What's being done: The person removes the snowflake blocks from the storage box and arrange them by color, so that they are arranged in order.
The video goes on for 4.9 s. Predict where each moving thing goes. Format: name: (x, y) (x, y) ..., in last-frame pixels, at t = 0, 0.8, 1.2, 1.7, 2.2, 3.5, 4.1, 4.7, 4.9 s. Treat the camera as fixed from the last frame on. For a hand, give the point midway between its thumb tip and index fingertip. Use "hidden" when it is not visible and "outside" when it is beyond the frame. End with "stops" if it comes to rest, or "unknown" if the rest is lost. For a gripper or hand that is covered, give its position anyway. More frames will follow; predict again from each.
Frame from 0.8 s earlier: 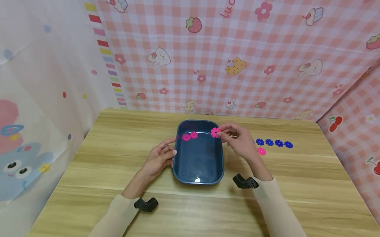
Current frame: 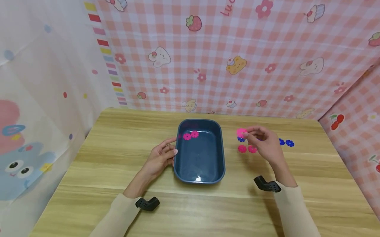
pink snowflake block: (242, 133) (264, 140) (269, 146) (273, 149) stops
right hand: (242, 132) (262, 139) (268, 144) (271, 148) (274, 145) (249, 130) (234, 125) (216, 124) (211, 123)

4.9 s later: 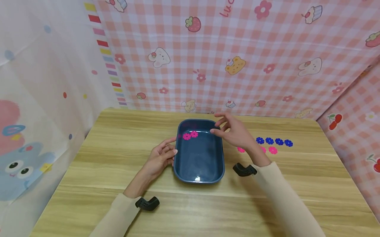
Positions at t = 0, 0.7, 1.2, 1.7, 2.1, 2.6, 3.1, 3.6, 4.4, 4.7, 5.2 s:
pink snowflake block: (186, 136) (186, 136) (186, 136) (186, 136) (186, 136) (186, 137) (186, 139) (187, 140) (187, 144) (189, 143) (199, 141)
right hand: (211, 123) (197, 125) (189, 129) (186, 133) (185, 135) (185, 136) (187, 137) (187, 139) (189, 141) (190, 140) (200, 139)

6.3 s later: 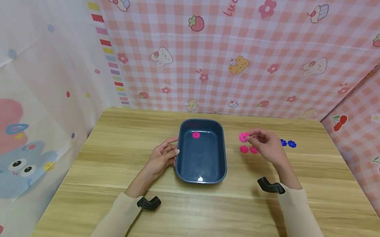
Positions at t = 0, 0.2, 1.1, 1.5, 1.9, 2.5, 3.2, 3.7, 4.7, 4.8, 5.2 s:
pink snowflake block: (244, 137) (251, 138) (283, 147) (286, 151) stops
right hand: (243, 136) (250, 136) (279, 145) (284, 149) (285, 150) (278, 140) (255, 131) (236, 131) (205, 127) (203, 127) (197, 131)

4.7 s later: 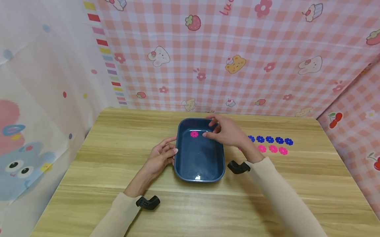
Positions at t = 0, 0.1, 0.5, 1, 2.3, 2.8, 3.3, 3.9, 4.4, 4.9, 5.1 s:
pink snowflake block: (194, 134) (194, 134) (194, 134) (194, 134) (194, 138) (192, 139) (195, 139) (206, 139) (227, 136) (251, 135) (261, 134)
right hand: (203, 126) (201, 126) (195, 130) (193, 131) (194, 136) (193, 137) (197, 138) (206, 137) (227, 136) (250, 134) (259, 133)

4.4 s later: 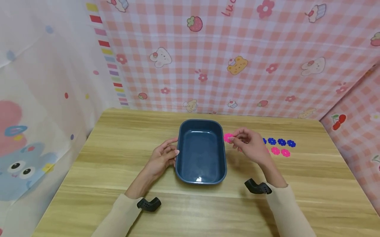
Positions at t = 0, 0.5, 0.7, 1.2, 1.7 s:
pink snowflake block: (229, 138) (253, 136) (263, 135) (281, 140) (292, 147)
right hand: (229, 137) (252, 136) (261, 135) (278, 139) (289, 146)

